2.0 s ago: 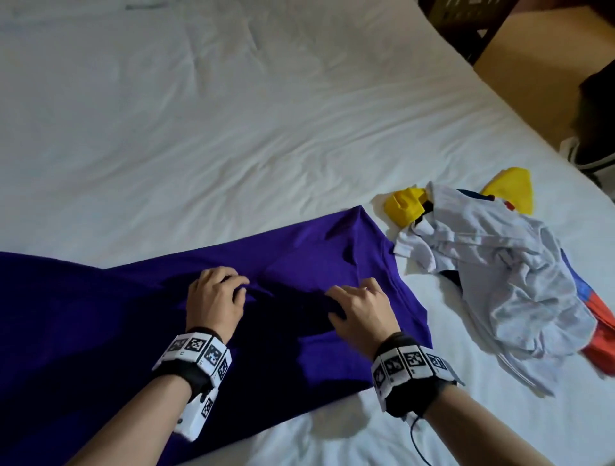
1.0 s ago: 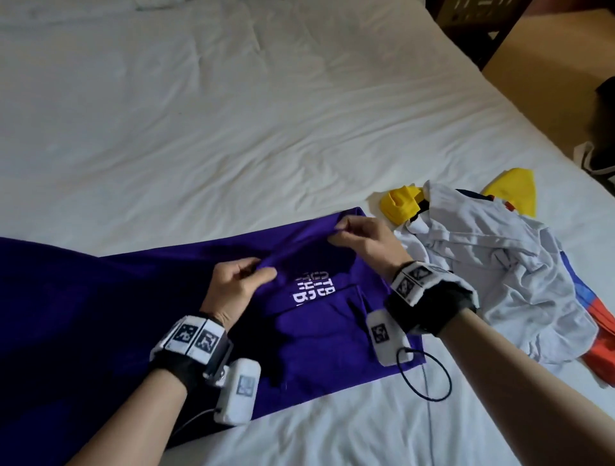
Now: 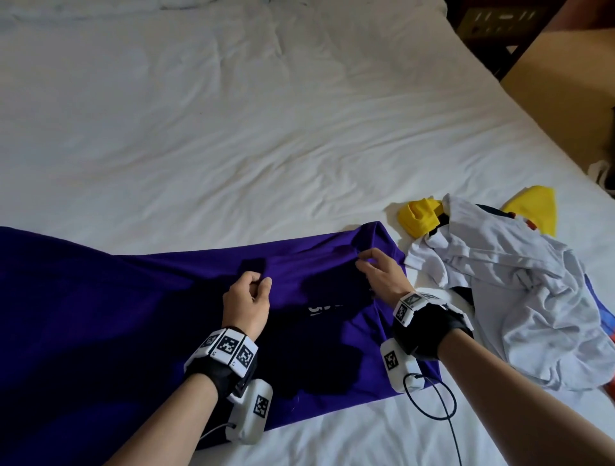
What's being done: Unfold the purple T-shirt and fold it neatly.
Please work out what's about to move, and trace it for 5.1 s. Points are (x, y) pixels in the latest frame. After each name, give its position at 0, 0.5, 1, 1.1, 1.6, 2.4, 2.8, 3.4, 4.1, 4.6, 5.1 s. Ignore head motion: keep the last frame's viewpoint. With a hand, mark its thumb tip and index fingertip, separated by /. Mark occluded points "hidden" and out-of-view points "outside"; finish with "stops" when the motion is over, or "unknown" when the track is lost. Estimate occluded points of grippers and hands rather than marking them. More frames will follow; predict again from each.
purple T-shirt: (197, 331) (200, 339) (198, 341) (188, 341) (187, 348) (202, 344) (194, 350) (188, 347) (209, 338) stops
left hand: (266, 279)/(264, 282) (169, 273)/(165, 264) (11, 275)/(26, 264) outside outside (67, 349)/(54, 317) (177, 346)/(171, 311) (226, 332)/(217, 303) (276, 287)/(269, 289) (280, 277)/(273, 282) (269, 277)/(262, 277)
right hand: (355, 261)/(355, 261) (239, 299)/(231, 276) (169, 300)/(155, 286) (162, 307)/(152, 296) (176, 324)/(167, 317) (172, 361)/(168, 314) (254, 331)/(251, 311) (310, 317)/(317, 285) (364, 250)/(384, 251) (349, 270)/(365, 263) (352, 241)/(356, 246)

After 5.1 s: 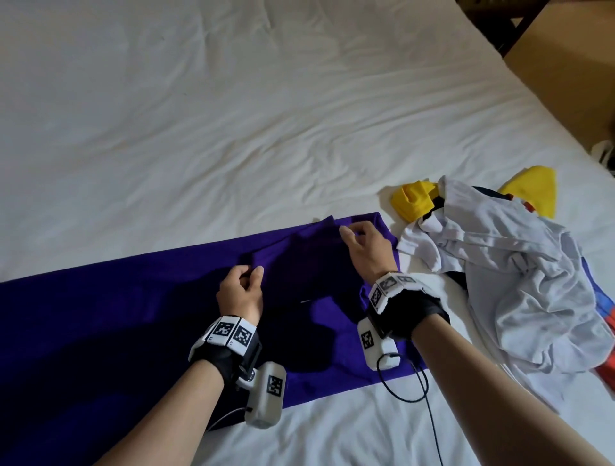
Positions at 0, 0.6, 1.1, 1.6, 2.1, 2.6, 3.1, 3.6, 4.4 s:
purple T-shirt: (197, 329) (202, 326) (191, 330) (203, 334) (196, 336) (235, 332) (289, 318) (310, 314) (311, 309)
left hand: (257, 264)/(251, 265) (260, 268)/(254, 271) (259, 273)/(250, 272) (36, 338)/(18, 310) outside (91, 296)/(96, 285) (314, 216)/(309, 222) (362, 216)/(365, 223) (250, 246)/(244, 247)
right hand: (342, 226)/(347, 231) (293, 283)/(297, 246) (315, 315)/(328, 284) (96, 426)/(133, 372) outside (96, 399)/(97, 423) (359, 366)/(374, 375) (416, 337)/(423, 313) (276, 357)/(275, 368)

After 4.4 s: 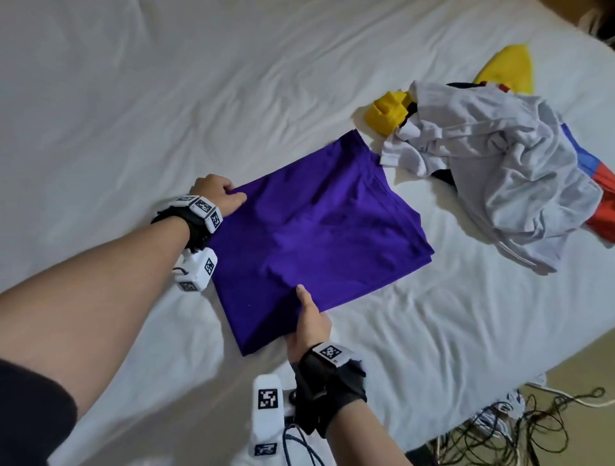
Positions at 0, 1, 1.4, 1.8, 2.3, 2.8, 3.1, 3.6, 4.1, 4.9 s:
purple T-shirt: (312, 240) (253, 328) (265, 323) (267, 321) (63, 35) (197, 259) (200, 267) (212, 259) (213, 260) (246, 281)
left hand: (241, 197)/(237, 199) (194, 337)/(164, 318) (186, 273)/(154, 262) (192, 244)/(186, 250) outside (151, 367)/(159, 348) (154, 333)/(166, 305) (162, 220)/(136, 203) (152, 261)/(123, 252) (243, 387)/(239, 416)
right hand: (289, 284)/(292, 297) (288, 333)/(302, 282) (308, 254)/(339, 227) (292, 212)/(302, 224) (213, 14)/outside (302, 299)/(286, 298) (261, 281)/(249, 254) (223, 199)/(232, 165) (249, 216)/(280, 185) (344, 270)/(353, 269)

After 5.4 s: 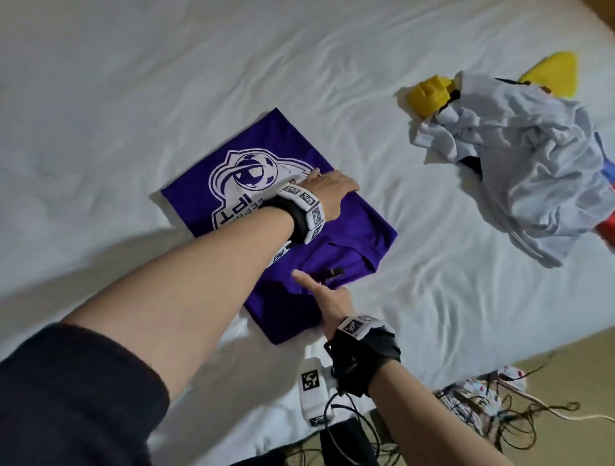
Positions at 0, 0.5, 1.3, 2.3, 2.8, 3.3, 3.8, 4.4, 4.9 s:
purple T-shirt: (283, 226) (324, 218) (367, 202) (325, 254) (328, 252) (316, 256) outside outside outside
left hand: (328, 199)/(355, 187) (340, 165)/(340, 157) (296, 168)/(285, 174) (263, 191)/(260, 200) (278, 201)/(270, 204) (260, 257)/(269, 227) outside outside outside
right hand: (289, 271)/(304, 282) (369, 261)/(377, 261) (332, 252)/(339, 249) (379, 205)/(401, 200) (389, 213)/(414, 213) (374, 270)/(367, 235) (74, 362)/(39, 315) outside outside

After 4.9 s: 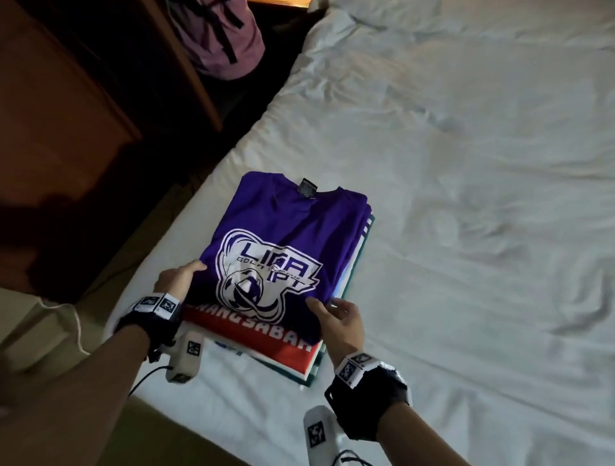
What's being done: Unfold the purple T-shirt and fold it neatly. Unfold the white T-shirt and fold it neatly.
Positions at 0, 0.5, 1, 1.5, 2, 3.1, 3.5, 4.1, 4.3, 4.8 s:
purple T-shirt: (279, 255) (271, 273) (280, 284) hidden hidden hidden hidden hidden hidden hidden
left hand: (208, 265)/(201, 278) (195, 259)/(191, 268) (178, 305)/(174, 304) (487, 268)/(488, 265) outside unknown
right hand: (308, 300)/(331, 301) (313, 321)/(314, 331) (299, 351)/(300, 374) (565, 335)/(568, 341) outside unknown

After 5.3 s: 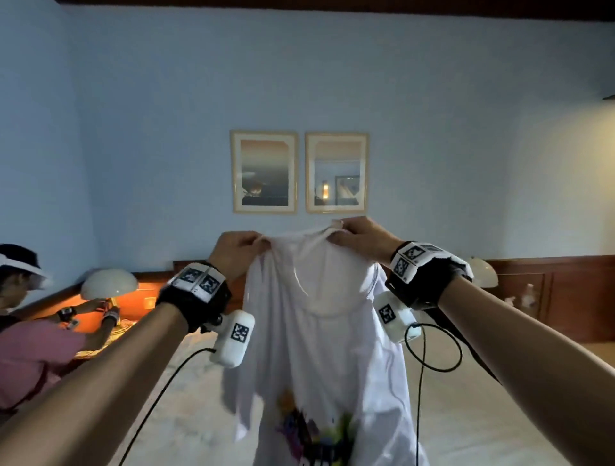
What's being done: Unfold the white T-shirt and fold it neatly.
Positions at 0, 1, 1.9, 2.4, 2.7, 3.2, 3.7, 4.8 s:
white T-shirt with colourful print: (322, 356) (289, 350) (305, 358) (303, 404) (258, 442) outside outside outside
left hand: (269, 240)/(270, 247) (212, 225)/(216, 231) (229, 240)/(230, 249) (236, 339)/(222, 353) (172, 355)/(174, 368) outside outside outside
right hand: (329, 236)/(335, 244) (353, 228)/(355, 227) (365, 226)/(368, 237) (373, 271)/(373, 279) (321, 312)/(314, 316) (329, 370)/(318, 369) outside outside

